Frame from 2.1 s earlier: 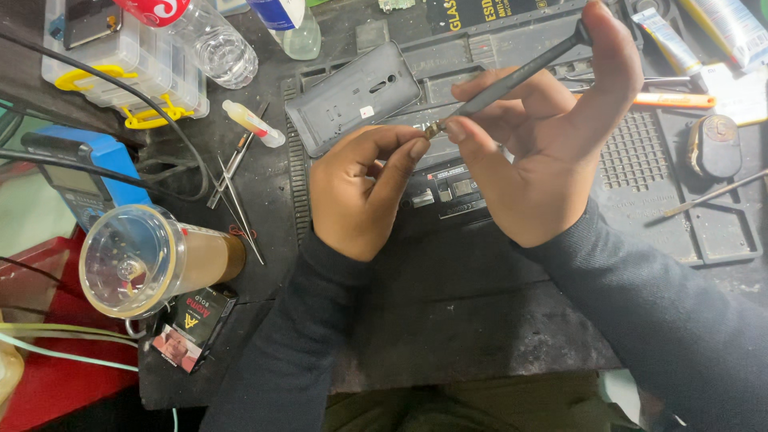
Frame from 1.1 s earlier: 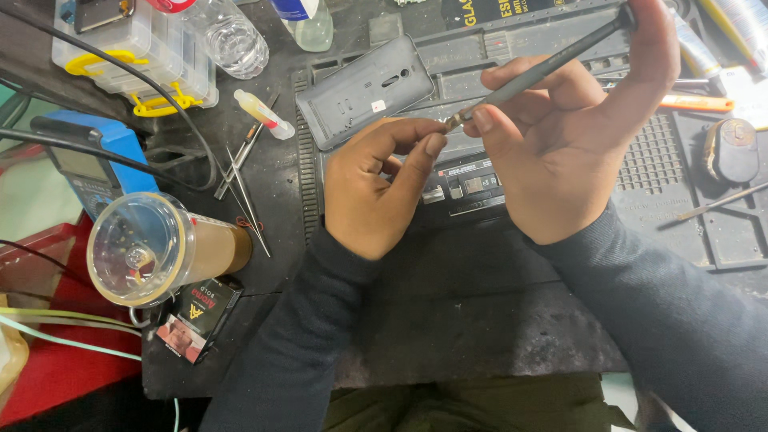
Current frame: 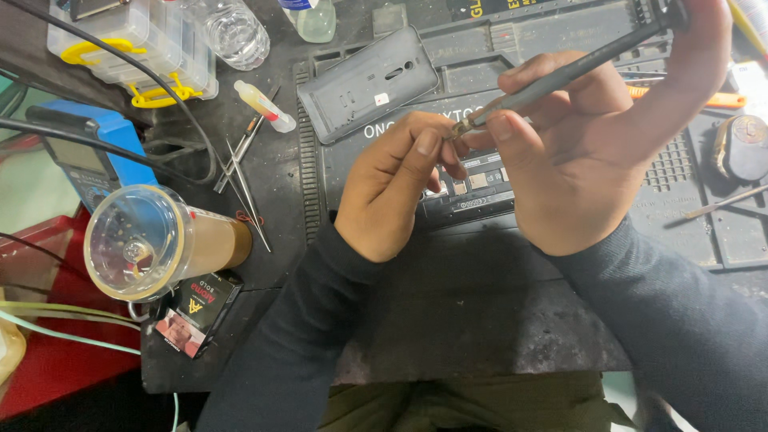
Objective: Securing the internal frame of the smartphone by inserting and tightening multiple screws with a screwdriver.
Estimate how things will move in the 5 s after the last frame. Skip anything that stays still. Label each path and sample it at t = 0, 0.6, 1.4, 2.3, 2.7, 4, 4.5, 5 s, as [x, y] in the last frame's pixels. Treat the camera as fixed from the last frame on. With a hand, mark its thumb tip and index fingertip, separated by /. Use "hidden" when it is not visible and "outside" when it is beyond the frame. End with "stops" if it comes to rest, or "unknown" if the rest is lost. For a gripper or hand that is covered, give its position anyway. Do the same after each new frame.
grey precision screwdriver: [566, 73] [559, 76] [440, 130] [398, 139] [395, 143] [390, 169] [380, 171] [384, 176]
black smartphone with exposed internal frame: [473, 182] [473, 182] [454, 191] [441, 191] [440, 188] [467, 188] stops
left hand: [431, 136]/[461, 154] [438, 137]/[458, 150] [399, 221]/[383, 162] [406, 225]/[347, 195] [407, 224]/[350, 192] [398, 238]/[358, 206] [395, 236]/[349, 207] [399, 233]/[351, 199]
right hand: [498, 104]/[672, 20] [490, 101]/[658, 21] [430, 170]/[449, 93] [402, 166]/[404, 113] [401, 169]/[399, 118] [391, 156]/[447, 141] [394, 150]/[409, 146] [380, 160]/[414, 151]

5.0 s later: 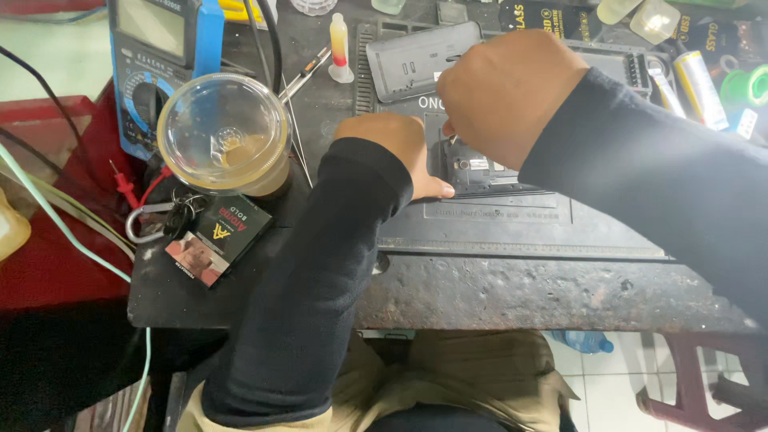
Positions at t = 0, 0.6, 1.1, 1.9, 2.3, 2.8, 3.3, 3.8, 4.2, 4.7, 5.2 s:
grey precision screwdriver: [451, 136] [572, 71] [599, 73] [658, 82] [639, 94] [630, 96] [622, 96] [621, 91] [609, 90] [508, 141] [500, 146]
left hand: [452, 190]/[403, 155] [401, 122]/[392, 95] [407, 122]/[395, 89] [548, 112]/[529, 114] [538, 124]/[518, 131] [540, 123]/[518, 127] [540, 118]/[525, 125] [531, 120]/[536, 114] [451, 149]/[457, 126] [457, 173]/[425, 156] [462, 173]/[425, 159]
right hand: [453, 120]/[486, 118] [574, 68]/[593, 69] [593, 81]/[608, 69] [592, 98]/[761, 33] [584, 109]/[717, 61] [577, 111]/[705, 68] [573, 115]/[688, 71] [578, 111]/[696, 58] [566, 111]/[679, 39] [490, 173]/[536, 110] [483, 177]/[524, 116]

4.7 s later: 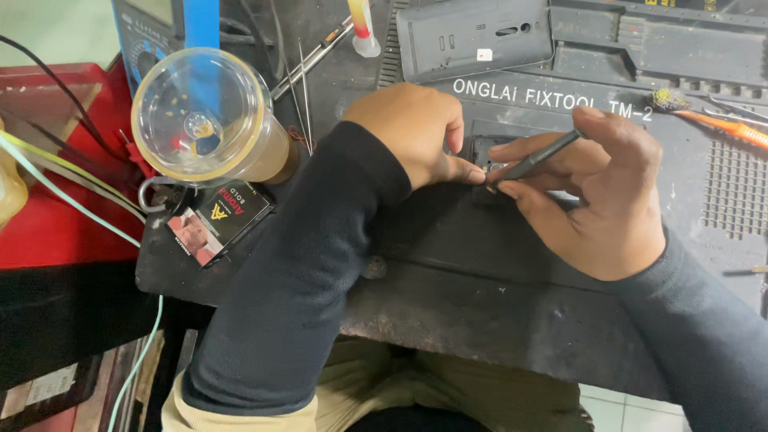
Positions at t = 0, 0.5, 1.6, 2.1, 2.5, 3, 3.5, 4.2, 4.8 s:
grey precision screwdriver: [540, 155] [528, 160] [496, 177] [490, 183] [583, 128] [767, 17] [707, 76] [755, 49] [746, 85]
black smartphone with exposed internal frame: [528, 174] [527, 176] [517, 188] [505, 199] [487, 193] [570, 171] stops
left hand: [482, 179]/[447, 153] [487, 181]/[447, 157] [480, 179]/[434, 173] [484, 180]/[425, 176] [479, 178]/[434, 175] [449, 112]/[421, 75] [448, 108]/[430, 69] [518, 50]/[516, 51] [580, 123]/[575, 126]
right hand: [516, 188]/[579, 121] [507, 192]/[561, 128] [508, 189]/[529, 173] [511, 184]/[536, 189] [552, 179]/[543, 208] [752, 18]/outside [681, 59]/[718, 73] outside [655, 107]/outside

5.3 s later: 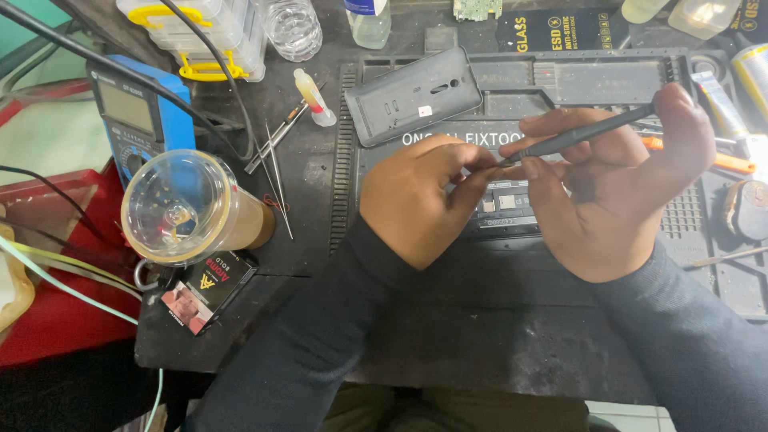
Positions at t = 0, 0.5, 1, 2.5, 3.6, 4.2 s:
grey precision screwdriver: [578, 134] [580, 137] [585, 135] [598, 127] [585, 112] [633, 94]
left hand: [482, 168]/[487, 163] [493, 166]/[486, 172] [502, 169]/[488, 164] [504, 176]/[496, 133] [460, 245]/[452, 177] [458, 247]/[448, 186]
right hand: [540, 158]/[662, 104] [538, 155]/[672, 106] [541, 167]/[661, 106] [534, 165]/[670, 89] [543, 140]/[649, 70] [577, 109]/[720, 34]

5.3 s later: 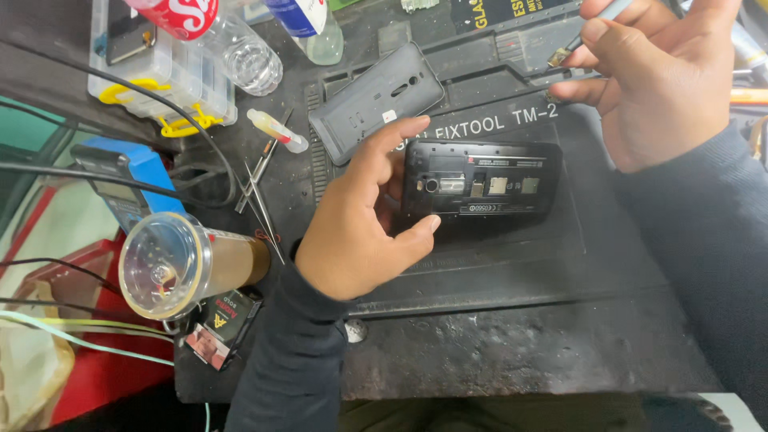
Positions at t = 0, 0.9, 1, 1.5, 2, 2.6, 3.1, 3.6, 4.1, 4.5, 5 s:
grey precision screwdriver: [604, 18] [610, 10] [609, 13] [611, 12] [610, 14] [562, 39] [583, 83] [531, 105] [497, 124] [490, 135] [492, 153]
black smartphone with exposed internal frame: [482, 180] [499, 169] [498, 172] [495, 173] [480, 191] [460, 207] [483, 197] [476, 198] [472, 199] [473, 199] [478, 194]
left hand: [430, 223]/[421, 124] [449, 204]/[432, 110] [456, 204]/[436, 123] [450, 213]/[442, 140] [445, 238]/[435, 142] [439, 253]/[408, 190] [516, 221]/[484, 178] [514, 222]/[462, 170] [513, 225]/[463, 178] stops
right hand: [595, 29]/outside [593, 20]/outside [591, 21]/outside [592, 20]/outside [587, 25]/[596, 13] [532, 80]/outside [551, 121]/[632, 9] [511, 145]/[560, 57] [496, 151]/[511, 83] [494, 153]/[502, 102] [502, 129]/[531, 125]

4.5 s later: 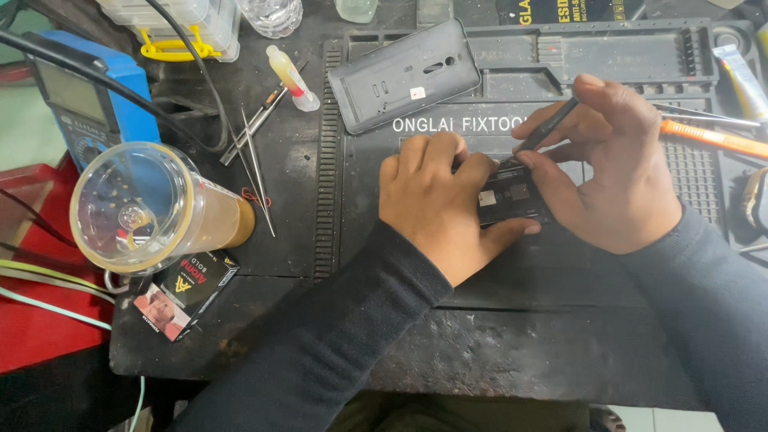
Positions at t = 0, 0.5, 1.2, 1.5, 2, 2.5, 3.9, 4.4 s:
grey precision screwdriver: [544, 130] [526, 151] hidden hidden hidden [570, 48] [700, 46] [651, 109]
left hand: [540, 227]/[485, 176] [532, 228]/[485, 173] [511, 210]/[494, 164] [511, 216]/[496, 172] [514, 221]/[492, 170] [391, 139]/[369, 96] [482, 130]/[475, 127] [532, 163]/[503, 173]
right hand: [533, 151]/[581, 94] [544, 128]/[572, 130] [529, 97]/[534, 126] [518, 106]/[529, 126] [527, 122]/[553, 127] [555, 51]/[558, 37] [717, 37]/outside [587, 145]/[759, 57]

